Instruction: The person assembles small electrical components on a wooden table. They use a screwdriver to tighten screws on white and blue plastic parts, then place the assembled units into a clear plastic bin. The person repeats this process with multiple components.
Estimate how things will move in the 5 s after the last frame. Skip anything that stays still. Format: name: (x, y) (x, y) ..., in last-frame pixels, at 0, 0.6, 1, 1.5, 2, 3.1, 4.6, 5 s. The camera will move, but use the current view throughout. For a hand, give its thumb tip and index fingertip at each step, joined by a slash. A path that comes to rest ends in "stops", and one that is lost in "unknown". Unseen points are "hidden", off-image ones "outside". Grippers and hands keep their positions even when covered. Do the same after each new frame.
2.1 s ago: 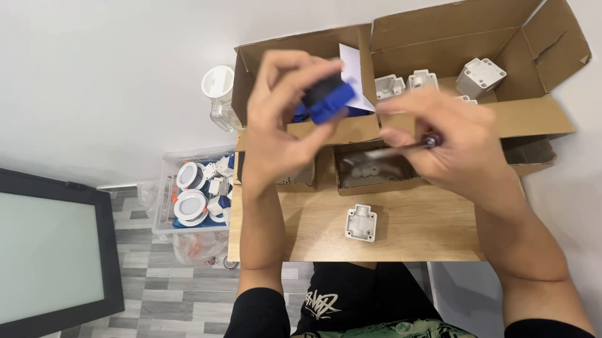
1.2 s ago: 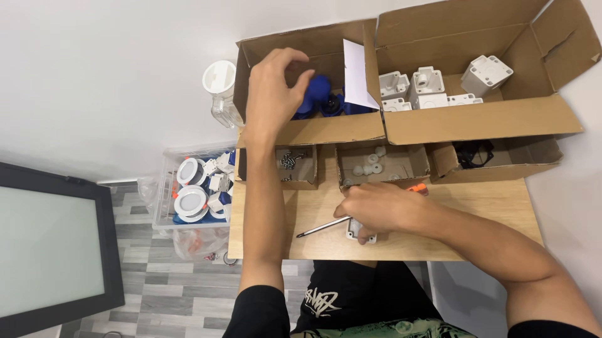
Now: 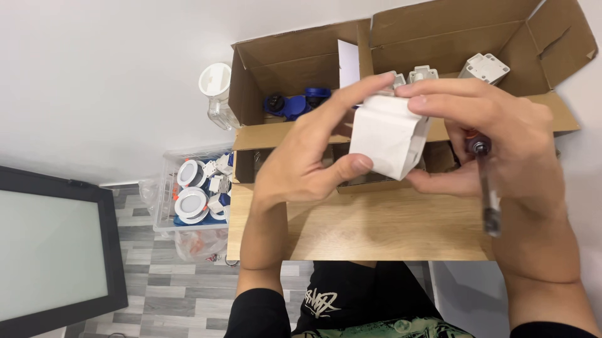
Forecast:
white plastic housing: (388, 136) (395, 119) (393, 112) (396, 125) (384, 115) (384, 101) (454, 75) (448, 79)
orange-handled screwdriver: (483, 169) (457, 132) (470, 136) (489, 159) (462, 134) (451, 129) (481, 27) (459, 34)
left hand: (371, 157)/(386, 81) (387, 154)/(382, 122) (383, 153)/(376, 140) (379, 164)/(370, 83) (362, 129)/(364, 115) (390, 158)/(367, 90) (379, 124)/(369, 89) (370, 126)/(359, 95)
right hand: (396, 158)/(417, 108) (409, 168)/(420, 56) (396, 150)/(416, 76) (413, 138)/(433, 88) (400, 142)/(410, 73) (393, 136)/(408, 67) (456, 51)/(477, 11) (474, 51)/(457, 57)

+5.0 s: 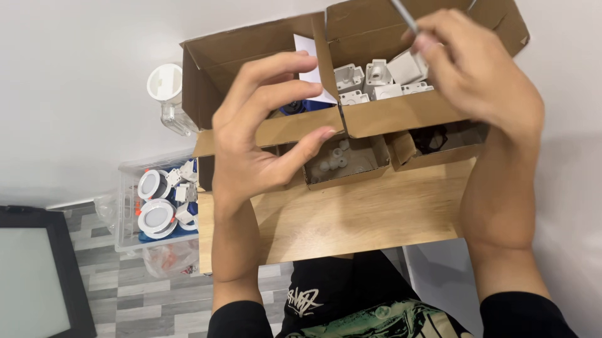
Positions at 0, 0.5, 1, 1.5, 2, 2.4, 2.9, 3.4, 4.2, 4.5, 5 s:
orange-handled screwdriver: (410, 23) (340, 209) (377, 212) (354, 221) (343, 215) (343, 214) (339, 219) stops
white socket unit with blue cover: hidden hidden hidden hidden (180, 185) (130, 219) (216, 263) (301, 248) (302, 250) (307, 254) (307, 253)
left hand: (332, 122)/(317, 90) (132, 146)/(98, 122) (170, 142)/(160, 137) (198, 183)/(193, 156) (183, 192)/(178, 172) (147, 226)/(119, 229) (234, 269)/(213, 240) (317, 262)/(310, 234) (316, 255)/(303, 245) (309, 256)/(321, 249) (320, 266)/(322, 252)
right hand: (426, 39)/(410, 46) (340, 216)/(326, 214) (368, 209)/(358, 207) (345, 215)/(338, 216) (337, 213)/(327, 212) (337, 215)/(333, 208) (331, 240)/(329, 228) (317, 260)/(312, 230) (316, 257)/(315, 229) (317, 257)/(318, 228) (322, 254)/(323, 225)

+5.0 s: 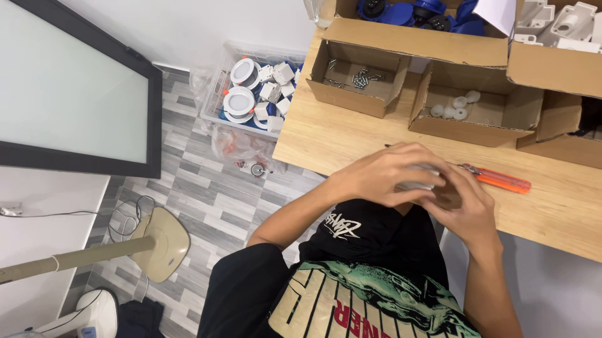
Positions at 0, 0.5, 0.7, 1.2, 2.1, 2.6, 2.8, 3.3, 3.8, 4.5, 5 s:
orange-handled screwdriver: (461, 167) (461, 167) (461, 167) (461, 167) (461, 167) (461, 167) (461, 167) (461, 167) (461, 167) (461, 168) (513, 199)
white socket unit with blue cover: (418, 182) (419, 181) (418, 187) (420, 188) (415, 184) (417, 177) (416, 174) (417, 174) (419, 174) (415, 181) (399, 161)
small white round cap: (425, 177) (425, 179) hidden hidden hidden (437, 152) (438, 138) (478, 102) (464, 93) hidden hidden
left hand: (432, 197)/(443, 185) (439, 205)/(445, 178) (416, 187)/(433, 193) (425, 188)/(442, 189) (424, 201)/(430, 186) (424, 156)/(431, 163) (444, 141)/(459, 134) (486, 113)/(486, 105) (473, 110)/(457, 103) (418, 190)/(432, 196) (385, 177)/(425, 150)
right hand: (420, 193)/(441, 166) (423, 192)/(441, 166) (417, 192)/(438, 166) (417, 192)/(437, 170) (414, 193)/(438, 166) (415, 194)/(436, 164) (417, 192)/(435, 164) (419, 190)/(437, 162) (423, 204)/(456, 170) (490, 188)/(502, 171) (567, 227)/(575, 221)

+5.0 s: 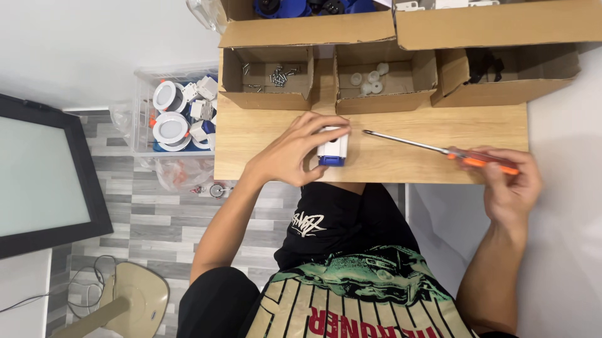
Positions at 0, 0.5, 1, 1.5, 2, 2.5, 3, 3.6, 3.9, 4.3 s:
orange-handled screwdriver: (442, 151) (435, 180) (432, 181) stops
white socket unit with blue cover: (333, 146) (341, 149) stops
left hand: (324, 167)/(350, 131) (354, 169)/(339, 133) (358, 169)/(338, 138) (357, 170)/(338, 139) (358, 169)/(338, 138) (358, 168)/(339, 139) (349, 171)/(339, 140) stops
right hand: (489, 163)/(493, 156) (491, 186)/(490, 183) (484, 185)/(483, 181) (469, 181)/(464, 180) (457, 196)/(469, 171) (457, 190)/(467, 185) (461, 188)/(465, 179) (463, 188)/(469, 180) (466, 178)/(459, 174) (456, 193)/(468, 176)

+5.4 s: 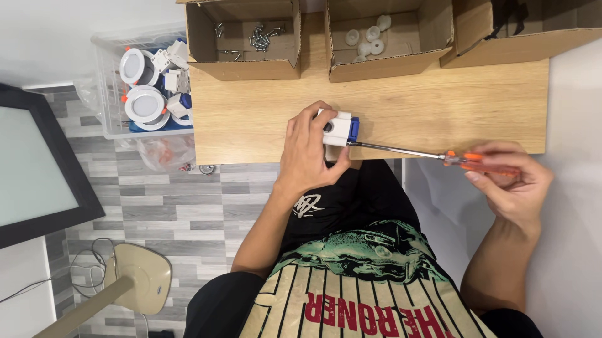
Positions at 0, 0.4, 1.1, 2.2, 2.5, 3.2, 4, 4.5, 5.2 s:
orange-handled screwdriver: (438, 157) (438, 159) (438, 157) (438, 164) (434, 160) (436, 159) (450, 160) (457, 155) (462, 149)
left hand: (347, 151)/(335, 115) (348, 151)/(335, 116) (348, 150)/(335, 115) (348, 142)/(351, 143) (345, 141)/(351, 141) (344, 139)/(351, 141) (357, 144)/(356, 139) (301, 74)/(310, 77) (357, 146)/(352, 111)
right hand: (470, 175)/(483, 162) (471, 174)/(482, 165) (467, 177)/(488, 164) (465, 186)/(484, 189) (461, 181)/(478, 185) (472, 172)/(472, 156) (486, 180)/(498, 170) (492, 179)/(506, 168) (513, 164)/(514, 155)

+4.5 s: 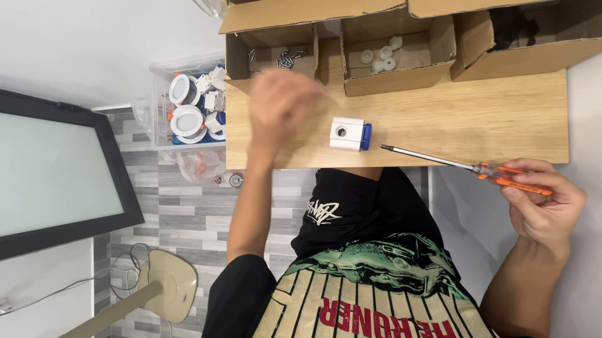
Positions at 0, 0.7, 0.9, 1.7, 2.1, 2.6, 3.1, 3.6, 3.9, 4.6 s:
orange-handled screwdriver: (468, 167) (473, 161) (468, 162) (457, 168) (454, 172) (449, 170) stops
white socket unit with blue cover: (350, 134) (349, 137) (354, 140) (355, 145) stops
left hand: (311, 90)/(318, 93) (364, 155)/(359, 123) (365, 154)/(363, 127) (373, 163)/(368, 139) stops
right hand: (504, 191)/(518, 180) (525, 175)/(526, 167) (522, 175)/(521, 168) (509, 175)/(507, 168) (504, 171)/(489, 171) (480, 189)/(488, 174) (484, 181)/(485, 174) (485, 177)/(482, 173) (469, 196)/(485, 167) (485, 175)/(478, 169)

